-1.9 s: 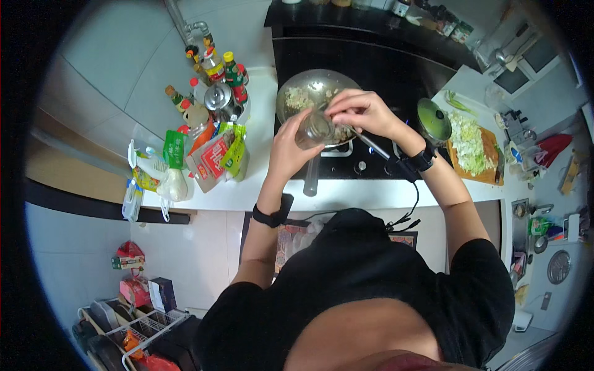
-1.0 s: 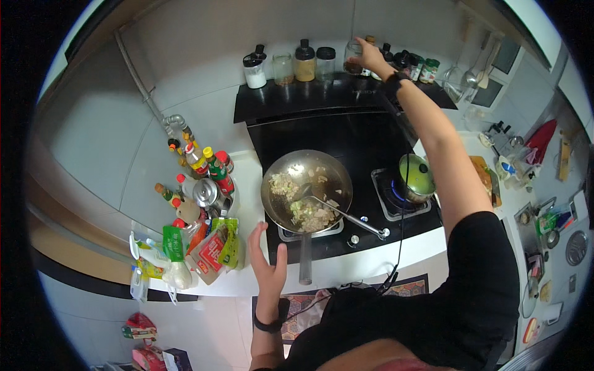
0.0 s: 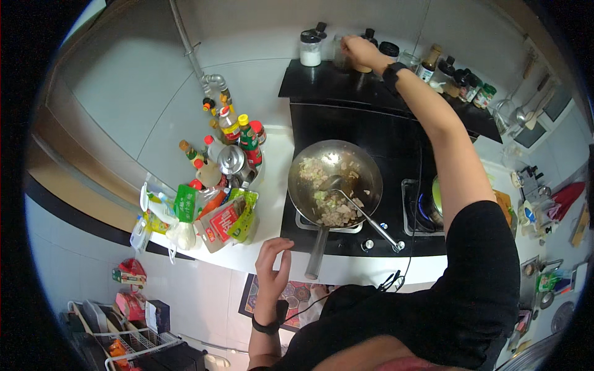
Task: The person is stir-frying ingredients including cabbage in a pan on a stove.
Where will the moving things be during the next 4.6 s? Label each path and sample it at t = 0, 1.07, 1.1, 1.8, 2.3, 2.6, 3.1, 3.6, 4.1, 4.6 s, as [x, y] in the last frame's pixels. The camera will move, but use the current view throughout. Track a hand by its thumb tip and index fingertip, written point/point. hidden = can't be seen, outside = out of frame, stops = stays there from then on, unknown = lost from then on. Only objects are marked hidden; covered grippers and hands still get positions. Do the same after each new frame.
glass jar with light brown spice: [343, 53] [333, 226] [328, 221] [312, 157] [312, 152] [305, 143] [339, 53] [327, 49] [310, 59] hidden
left hand: [287, 252]/[290, 245] [314, 219]/[334, 198] [315, 216]/[330, 193] [299, 162]/[308, 139] [303, 163]/[306, 134] [326, 161]/[285, 127] [255, 252]/[239, 235] [278, 270]/[277, 264] [203, 222]/[193, 217] [234, 234]/[229, 218]
right hand: [343, 51]/[343, 46] [333, 243]/[314, 225] [335, 238]/[317, 223] [338, 168]/[323, 161] [335, 166]/[323, 155] [315, 148]/[317, 128] [333, 48]/[340, 45] [333, 43]/[338, 40] [471, 179]/[468, 167] [377, 311]/[375, 304]

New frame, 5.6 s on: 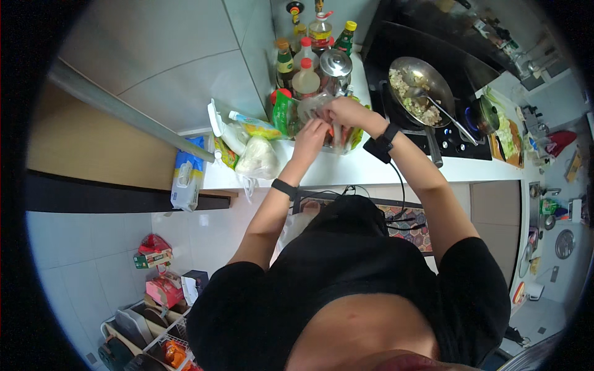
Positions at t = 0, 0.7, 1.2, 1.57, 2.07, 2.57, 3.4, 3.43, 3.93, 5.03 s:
metal spatula: [448, 116] [448, 116] [448, 116] [448, 116] [448, 116] [442, 115] [455, 105] [454, 102] [444, 108] [475, 125]
clear plastic bag of dried chilies: [316, 110] [315, 118] [311, 120] [315, 115] [306, 117] [316, 114] stops
left hand: [323, 132]/[326, 126] [308, 134]/[290, 106] [306, 134]/[291, 110] [308, 132]/[295, 106] [298, 140]/[288, 108] [361, 150]/[365, 138] [433, 160]/[425, 161] [434, 161]/[426, 161] [429, 162]/[423, 162] [427, 162]/[419, 161]
right hand: [330, 111]/[326, 109] [313, 123]/[315, 122] [313, 122]/[313, 121] [323, 106]/[324, 102] [428, 85]/[429, 79] [459, 142]/[464, 130] [472, 119]/[471, 112] [469, 114]/[469, 108] [460, 120]/[457, 110] [495, 141]/[490, 128]

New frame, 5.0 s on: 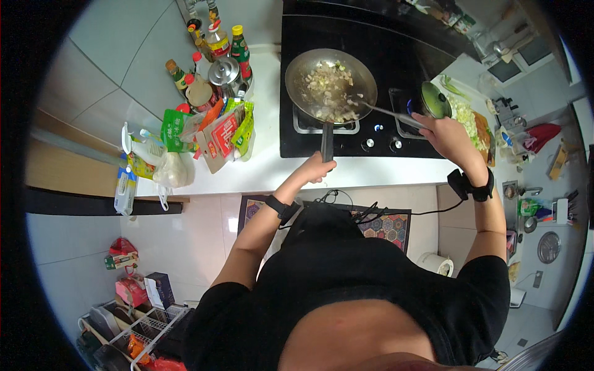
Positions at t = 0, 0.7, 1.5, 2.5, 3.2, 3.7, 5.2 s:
metal spatula: [390, 113] [363, 101] [365, 109] [380, 96] [379, 109] [371, 99] [368, 126]
left hand: [335, 164]/[327, 163] [333, 164]/[325, 165] [332, 164]/[322, 164] [330, 165]/[321, 164] [331, 164]/[313, 155] [366, 277]/[364, 288] [192, 93]/[186, 83]
right hand: [423, 131]/[415, 114] [395, 118]/[389, 104] [396, 125]/[388, 112] [391, 112]/[388, 102] [398, 127]/[395, 113] [378, 106]/[378, 98] [395, 141]/[387, 125]

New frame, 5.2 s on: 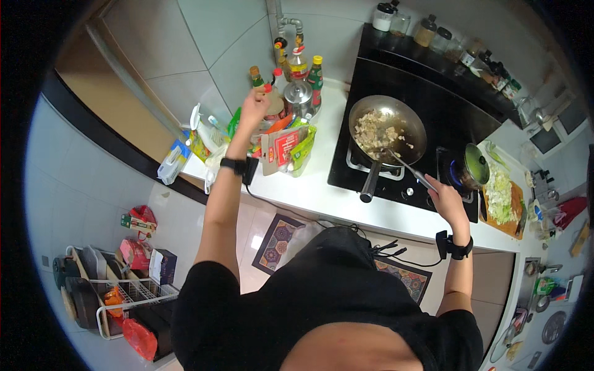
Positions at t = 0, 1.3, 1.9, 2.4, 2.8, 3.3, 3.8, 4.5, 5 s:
metal spatula: [409, 168] [402, 149] [396, 163] [398, 165] [397, 166] [410, 141] [411, 145] [415, 140] [404, 160]
large soy sauce bottle with red cap: [273, 105] [306, 89] [345, 138] [342, 138] [342, 139] [353, 122] [302, 69] [272, 110] [271, 104]
left hand: [267, 102]/[263, 92] [300, 66]/[299, 67] [369, 119]/[362, 116] [366, 118]/[360, 117] [366, 121]/[363, 121] [372, 96]/[361, 94] [290, 54]/[285, 57] [267, 104]/[264, 101] [342, 178]/[336, 179]
right hand: [430, 189]/[427, 174] [412, 170]/[417, 158] [415, 184]/[419, 194] [415, 184]/[421, 195] [416, 185]/[421, 195] [419, 181]/[426, 166] [416, 171]/[420, 160] [420, 157]/[424, 148] [422, 185]/[419, 172]

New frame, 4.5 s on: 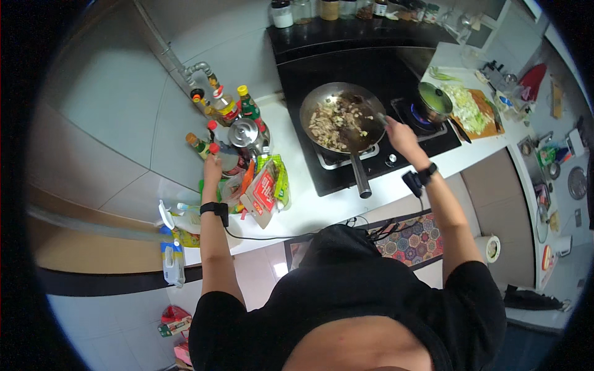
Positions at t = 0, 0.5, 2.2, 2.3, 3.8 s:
metal spatula: [375, 114] [378, 139] [373, 111] stops
left hand: [220, 158]/[216, 157] [332, 188]/[327, 191] [366, 180]/[366, 184] [366, 180]/[365, 184] [372, 187]/[364, 186]
right hand: [388, 127]/[386, 117] [405, 153]/[397, 142] [386, 121]/[383, 113] [384, 118]/[382, 110] [388, 123]/[386, 114]

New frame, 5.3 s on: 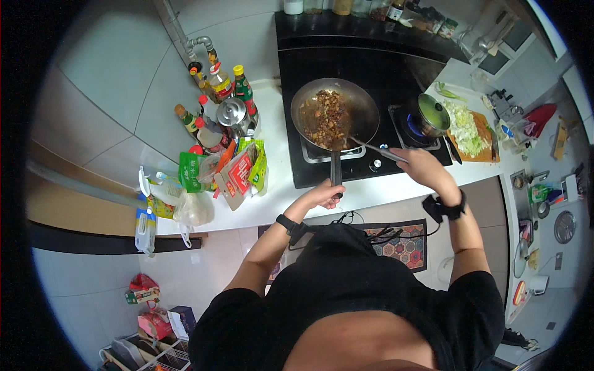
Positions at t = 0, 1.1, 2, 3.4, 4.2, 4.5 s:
metal spatula: [374, 148] [353, 119] [369, 145] [379, 120] [381, 99] [367, 127]
left hand: [347, 190]/[340, 189] [346, 189]/[338, 189] [342, 189]/[334, 191] [341, 181]/[329, 172] [343, 185]/[330, 174] [338, 183]/[328, 166]
right hand: [399, 160]/[391, 146] [371, 138]/[366, 124] [393, 168]/[384, 153] [405, 125]/[397, 117] [400, 117]/[393, 106] [385, 148]/[375, 132]

